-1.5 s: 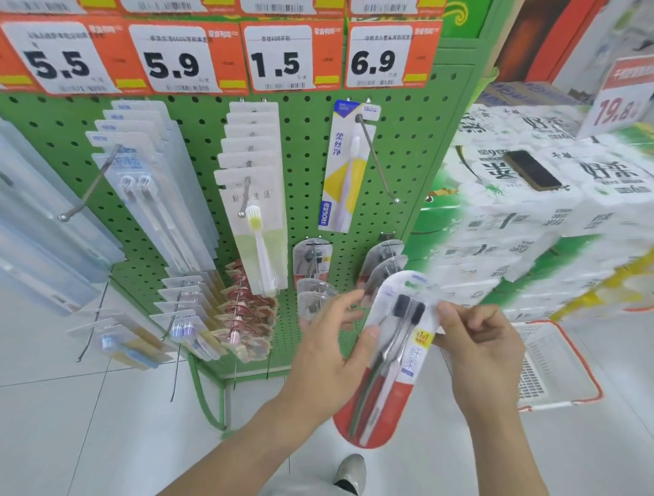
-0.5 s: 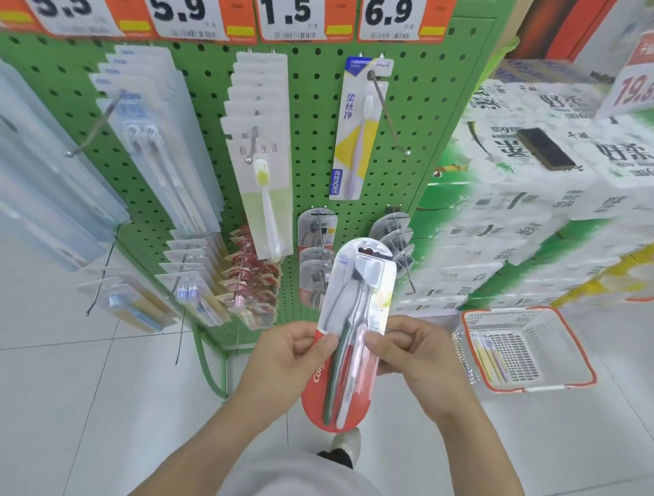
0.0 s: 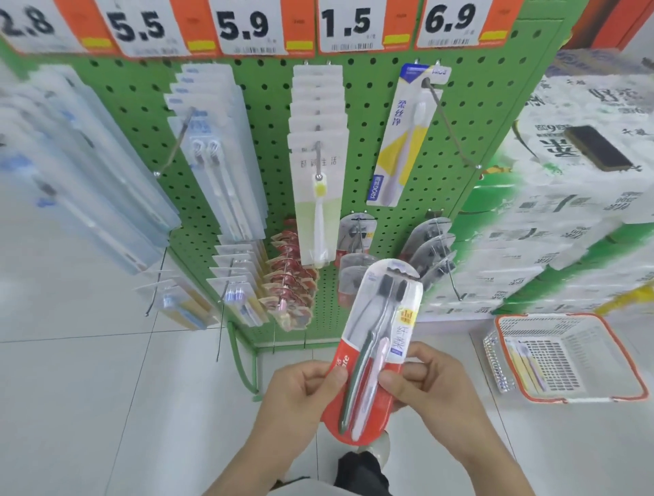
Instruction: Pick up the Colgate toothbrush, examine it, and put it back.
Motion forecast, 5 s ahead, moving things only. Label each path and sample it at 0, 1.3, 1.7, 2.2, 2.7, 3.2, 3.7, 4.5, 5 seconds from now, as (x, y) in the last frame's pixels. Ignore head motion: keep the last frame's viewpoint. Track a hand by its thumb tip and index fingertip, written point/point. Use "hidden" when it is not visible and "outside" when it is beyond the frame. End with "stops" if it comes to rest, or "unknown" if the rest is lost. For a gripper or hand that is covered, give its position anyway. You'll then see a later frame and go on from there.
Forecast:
red and white Colgate toothbrush twin pack: (373, 351) (477, 322) (464, 337) (464, 338) (483, 329) (458, 310) (434, 315) (387, 313) (388, 348)
left hand: (343, 370)/(354, 371) (461, 382)/(466, 342) (449, 349)/(437, 310) (448, 353)/(435, 322) (470, 345)/(463, 310) (439, 330)/(436, 297) (439, 330)/(417, 302) (378, 302)/(380, 301) (360, 289)/(377, 296)
right hand: (382, 374)/(379, 357) (494, 344)/(458, 314) (467, 321)/(457, 315) (482, 292)/(488, 272) (469, 287)/(505, 277) (460, 309)/(471, 253) (443, 331)/(441, 269) (390, 360)/(394, 333) (397, 338)/(392, 292)

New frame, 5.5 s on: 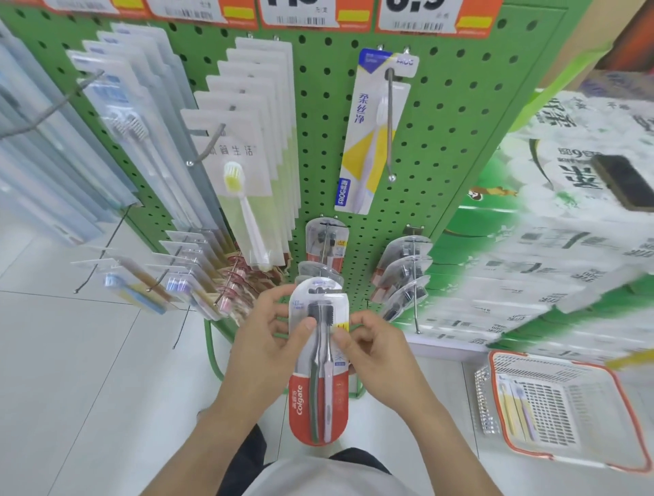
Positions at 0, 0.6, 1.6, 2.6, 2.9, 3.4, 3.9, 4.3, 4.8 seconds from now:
red and white Colgate toothbrush twin pack: (319, 361) (313, 371) (323, 297) (323, 295) (321, 295) (324, 294) (318, 302) stops
red and white Colgate toothbrush twin pack: (326, 242) (326, 242) (326, 242) (328, 245) (328, 252) (354, 282) (376, 308) (363, 364) (377, 350)
left hand: (311, 319)/(301, 289) (298, 335)/(302, 293) (323, 306)/(318, 292) (324, 297)/(314, 277) (325, 300)/(314, 282) (329, 304)/(317, 283) (340, 329)/(333, 298) (357, 360)/(340, 329) (358, 386)/(362, 361)
right hand: (332, 329)/(336, 327) (328, 336)/(330, 343) (360, 263)/(355, 255) (336, 239)/(336, 233) (333, 246)/(331, 242) (360, 263)/(364, 255) (405, 291)/(426, 283) (395, 318)/(384, 310) (406, 315)/(396, 296)

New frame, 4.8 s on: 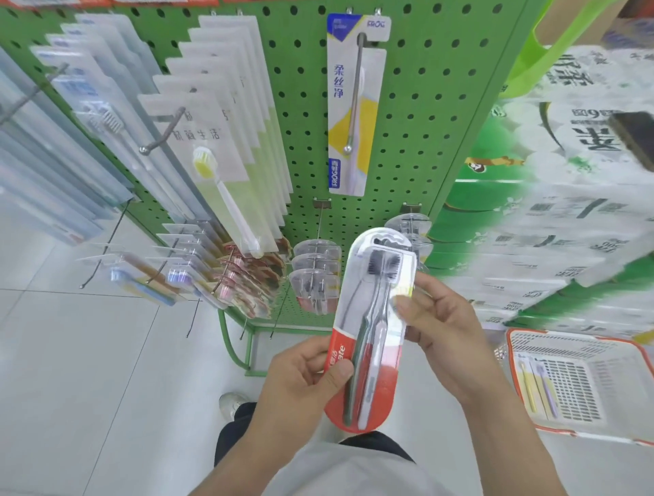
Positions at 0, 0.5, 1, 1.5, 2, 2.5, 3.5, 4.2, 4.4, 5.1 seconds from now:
red and white Colgate toothbrush twin pack: (370, 330) (365, 331) (366, 312) (374, 314) (364, 311) (363, 336) (338, 299) (320, 354) (315, 347) (315, 295)
left hand: (350, 366)/(355, 342) (344, 353)/(362, 364) (354, 341)/(372, 340) (361, 359)/(345, 309) (338, 348)/(336, 319) (347, 349)/(341, 354) (347, 341)/(343, 291) (284, 305)/(298, 307) (292, 296)/(298, 295) (309, 301)/(295, 279)
right hand: (396, 294)/(388, 276) (387, 305)/(389, 282) (389, 302)/(399, 282) (388, 305)/(371, 292) (373, 301)/(397, 278) (381, 305)/(391, 277) (332, 311)/(358, 273) (325, 313)/(334, 296) (331, 309)/(336, 300) (332, 278)/(336, 280)

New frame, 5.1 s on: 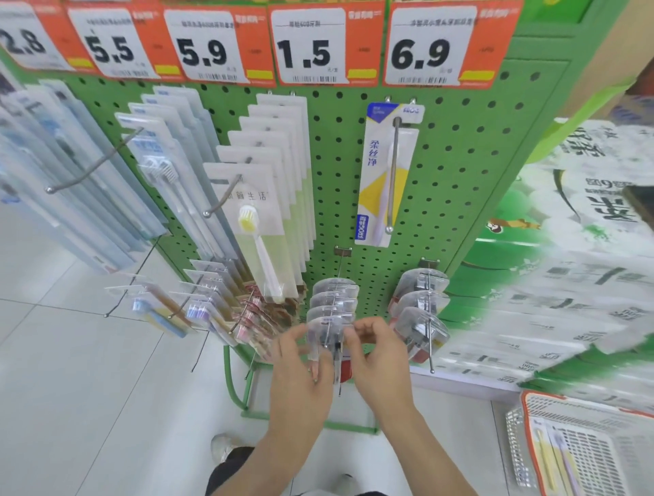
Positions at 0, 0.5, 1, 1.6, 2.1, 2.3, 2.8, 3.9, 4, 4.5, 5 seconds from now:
red and white Colgate toothbrush twin pack: (329, 343) (334, 307) stops
Colgate twin pack with navy and white brushes: (420, 333) (420, 333) (420, 333) (411, 335) (422, 386) (419, 406) (388, 415) (383, 390) (383, 390) (389, 392) (384, 386)
left hand: (325, 350)/(313, 327) (345, 337)/(326, 296) (342, 362)/(331, 350) (381, 389)/(386, 390) (392, 390)/(394, 379) (395, 397)/(387, 366) (373, 400)/(372, 381) (352, 416)/(365, 421) (354, 417)/(367, 417) (368, 464)/(376, 416) (358, 461)/(368, 397)
right hand: (349, 328)/(352, 330) (354, 292)/(356, 296) (447, 303)/(446, 300) (432, 334)/(427, 326) (436, 370)/(424, 355) (433, 384)/(428, 375) (415, 389)/(407, 379) (404, 385)/(408, 363) (405, 385)/(409, 364) (413, 378)/(434, 354) (407, 379)/(420, 348)

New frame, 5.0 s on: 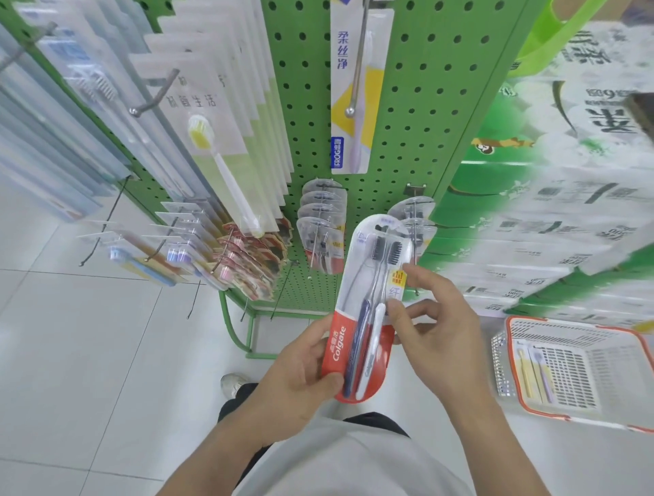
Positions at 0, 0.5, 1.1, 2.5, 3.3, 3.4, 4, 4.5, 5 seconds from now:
Colgate twin pack with navy and white brushes: (368, 309) (359, 276) (370, 309) (352, 341) (344, 308) (341, 316) (359, 335) (402, 342) (405, 329)
left hand: (344, 377)/(353, 321) (341, 322)/(356, 290) (332, 326)/(336, 309) (348, 322)/(341, 300) (343, 328)/(349, 294) (335, 317)/(348, 314) (331, 312)/(333, 292) (386, 315)/(389, 271) (395, 322)/(401, 282)
right hand: (390, 300)/(403, 269) (351, 313)/(361, 270) (387, 288)/(388, 284) (389, 310)/(392, 276) (340, 323)/(359, 288) (343, 324)/(351, 289) (359, 310)/(382, 273) (407, 311)/(429, 286) (411, 325)/(422, 307)

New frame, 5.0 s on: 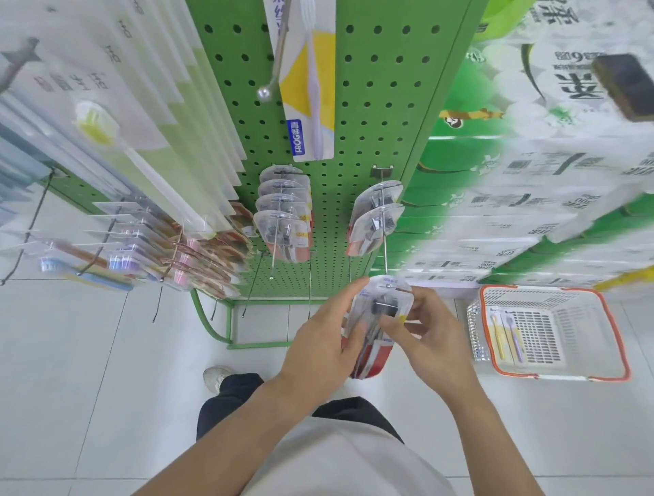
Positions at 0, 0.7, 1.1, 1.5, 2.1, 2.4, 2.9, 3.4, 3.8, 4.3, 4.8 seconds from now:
Colgate twin pack with navy and white brushes: (376, 325) (386, 277) (386, 281) (387, 274) (378, 278) stops
Colgate twin pack with white and green brushes: (374, 229) (374, 229) (370, 228) (379, 238) (357, 258) (347, 249) (311, 325) (317, 343) (301, 331) (291, 314) (287, 304)
left hand: (367, 318)/(370, 276) (369, 271)/(375, 269) (370, 266)/(376, 265) (372, 268)/(375, 262) (340, 250)/(344, 253) (331, 246)/(332, 241) (269, 262)/(275, 252) (288, 319)/(289, 300) (280, 326)/(282, 313) (264, 329)/(275, 316) (265, 336)/(268, 322)
right hand: (384, 318)/(394, 299) (411, 242)/(407, 225) (387, 227)/(391, 225) (388, 229)/(387, 221) (379, 255)/(375, 246) (443, 219)/(440, 215) (336, 310)/(336, 268) (324, 316)/(320, 297) (313, 339)/(310, 314) (324, 328)/(313, 316) (319, 327)/(312, 310)

